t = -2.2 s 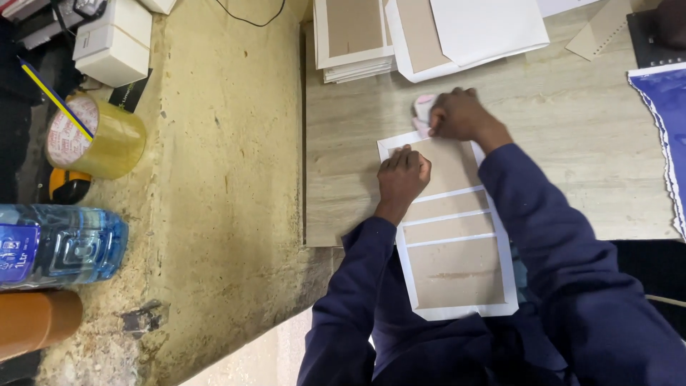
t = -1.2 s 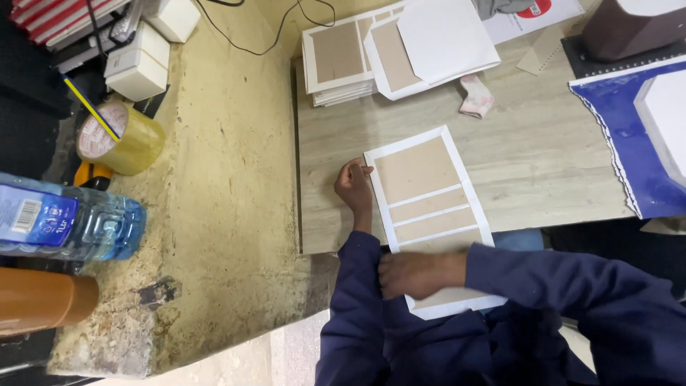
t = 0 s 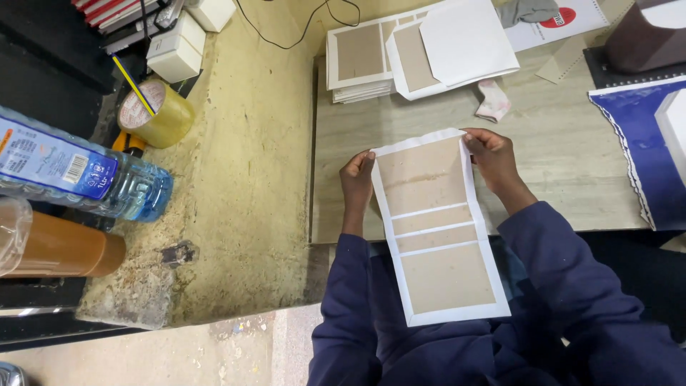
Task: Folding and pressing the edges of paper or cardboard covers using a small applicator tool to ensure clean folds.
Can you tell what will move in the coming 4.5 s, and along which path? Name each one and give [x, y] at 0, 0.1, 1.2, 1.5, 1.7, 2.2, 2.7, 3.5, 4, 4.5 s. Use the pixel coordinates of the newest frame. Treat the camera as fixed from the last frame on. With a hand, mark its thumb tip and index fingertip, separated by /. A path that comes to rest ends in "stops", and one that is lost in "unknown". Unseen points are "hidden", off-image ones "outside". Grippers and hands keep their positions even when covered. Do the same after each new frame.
white paper-wrapped cardboard cover: [434, 225] [434, 225] [436, 238] [437, 239] [437, 239] [438, 241] [437, 236] stops
left hand: [370, 154]/[374, 148] [371, 156]/[373, 152] [368, 173]/[368, 166] [369, 176]/[374, 177] [370, 177]/[376, 179] [373, 171]/[381, 169] [383, 168]/[383, 166] [397, 182]/[400, 165] [398, 184]/[402, 171] [409, 174]/[412, 157]
right hand: [464, 136]/[461, 132] [463, 137]/[463, 134] [463, 145]/[461, 151] [465, 146]/[465, 151] [468, 147]/[467, 151] [470, 149]/[458, 153] [401, 184]/[410, 158] [405, 176]/[409, 166] [407, 176]/[430, 160] [434, 171]/[440, 171]

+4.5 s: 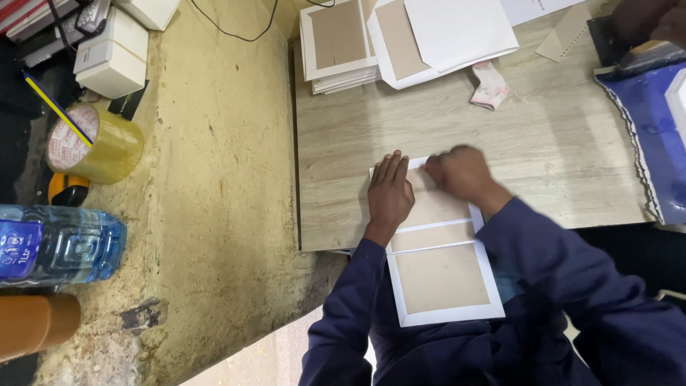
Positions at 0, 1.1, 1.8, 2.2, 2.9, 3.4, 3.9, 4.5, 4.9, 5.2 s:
small pink and white cloth: [490, 87] [474, 131] [511, 137] [529, 134] [447, 196] [434, 127] [442, 217] [413, 135] [409, 199] [392, 133]
white paper-wrapped cardboard cover: [435, 241] [434, 238] [441, 255] [443, 140] [441, 174] stops
left hand: [403, 178]/[405, 159] [397, 193]/[404, 193] [413, 241]/[407, 254] [401, 218]/[407, 191] [399, 185]/[377, 164] [399, 182]/[378, 161] [399, 183]/[378, 161] [394, 182]/[376, 162] stops
right hand: [430, 172]/[437, 171] [480, 156]/[478, 157] [499, 157]/[506, 152] [532, 144]/[548, 125] [454, 219]/[452, 200] [442, 136]/[438, 141] [458, 234]/[447, 228] [418, 147]/[418, 150] [422, 216]/[413, 208] [399, 142]/[396, 145]

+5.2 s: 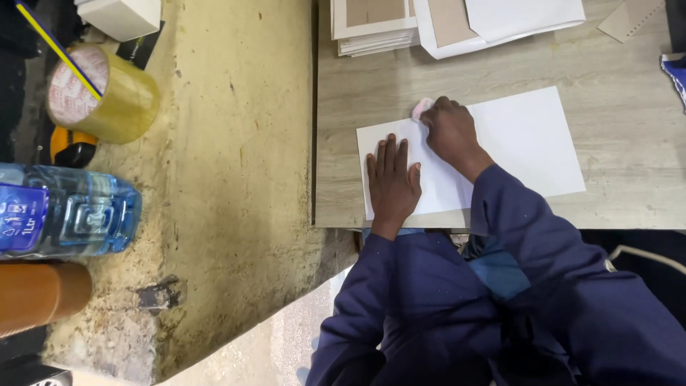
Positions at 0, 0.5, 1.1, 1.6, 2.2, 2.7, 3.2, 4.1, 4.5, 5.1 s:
small pink and white cloth: [422, 109] [432, 192] [437, 199] [433, 170] [562, 129] [524, 109] [549, 107] [493, 90] [560, 94] [556, 156]
right hand: [429, 120]/[425, 123] [449, 208]/[436, 199] [457, 217]/[448, 208] [450, 186]/[439, 181] [556, 141]/[573, 133] [525, 117]/[537, 114] [550, 121]/[554, 123] [504, 99]/[502, 99] [561, 107]/[570, 108] [561, 168]/[562, 164]

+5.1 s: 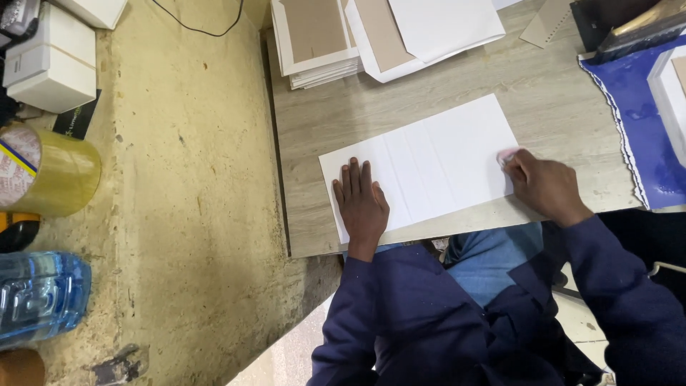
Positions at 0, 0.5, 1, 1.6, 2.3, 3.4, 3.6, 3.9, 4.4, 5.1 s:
small pink and white cloth: [506, 158] [427, 169] [506, 111] [468, 162] hidden [357, 155] [338, 223] [333, 184] [335, 237] [364, 185]
left hand: [374, 184]/[366, 162] [374, 185]/[367, 166] [387, 188]/[373, 168] [388, 189]/[375, 169] [423, 218]/[427, 190] [415, 221]/[414, 195] [414, 224]/[413, 206] [419, 226]/[415, 208] [422, 222]/[415, 203] [424, 217]/[424, 205]
right hand: [513, 168]/[513, 164] [439, 182]/[438, 181] [510, 121]/[517, 121] [472, 180]/[475, 161] [325, 205]/[323, 195] [360, 164]/[363, 160] [363, 218]/[377, 183] [343, 189]/[346, 186] [350, 236]/[346, 238] [368, 191]/[367, 187]

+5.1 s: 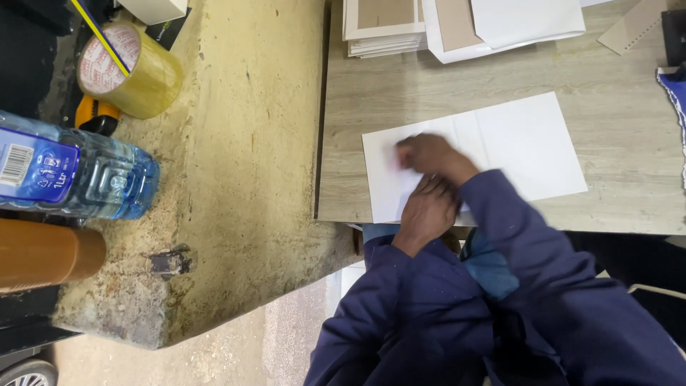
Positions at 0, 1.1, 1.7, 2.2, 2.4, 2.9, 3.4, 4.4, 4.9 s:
small pink and white cloth: [401, 159] [364, 177] [466, 142] [474, 184] [549, 166] [390, 193] [420, 120] [389, 98] [385, 99]
white paper-wrapped cardboard cover: [474, 159] [473, 162] [473, 160] [470, 160] [465, 161] [469, 160] [471, 162] [548, 171] [645, 116]
white paper-wrapped cardboard cover: [502, 24] [502, 24] [502, 24] [502, 24] [502, 24] [502, 24] [502, 24] [502, 24] [507, 8]
left hand: [455, 200]/[457, 188] [448, 199]/[453, 188] [390, 159]/[387, 141] [386, 161]/[384, 143] [385, 161]/[384, 143] [382, 160]/[383, 145] [386, 159]/[384, 148] [416, 117]/[417, 107] [453, 42]/[429, 50]
right hand: [404, 164]/[403, 161] [371, 181]/[374, 181] [471, 153]/[479, 143] [477, 197]/[484, 198] [539, 175]/[550, 181] [395, 200]/[399, 197] [415, 214]/[421, 163] [571, 235]/[542, 207] unknown

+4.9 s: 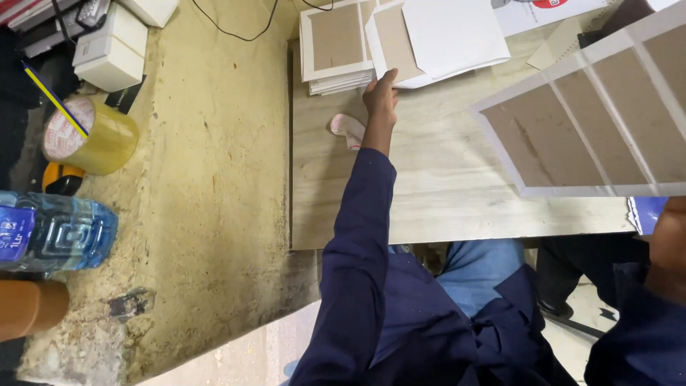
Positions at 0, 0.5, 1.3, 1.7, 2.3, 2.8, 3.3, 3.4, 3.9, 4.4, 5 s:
white paper-wrapped cardboard cover: [563, 121] [665, 37] [398, 19] [395, 27] stops
white paper-wrapped cardboard cover: [437, 39] [410, 109] [387, 162] [394, 159] [400, 179] [428, 193] [404, 213] [400, 213] [404, 215] [402, 210] [409, 183]
left hand: [395, 71]/[380, 79] [382, 163]/[380, 154] [371, 216]/[373, 203] [374, 208]/[371, 193] [373, 226]/[369, 208] [375, 242]/[373, 224] [318, 262]/[308, 235] [316, 261]/[305, 236] [310, 224]/[310, 202] [311, 164]/[309, 165] [328, 162]/[323, 153]

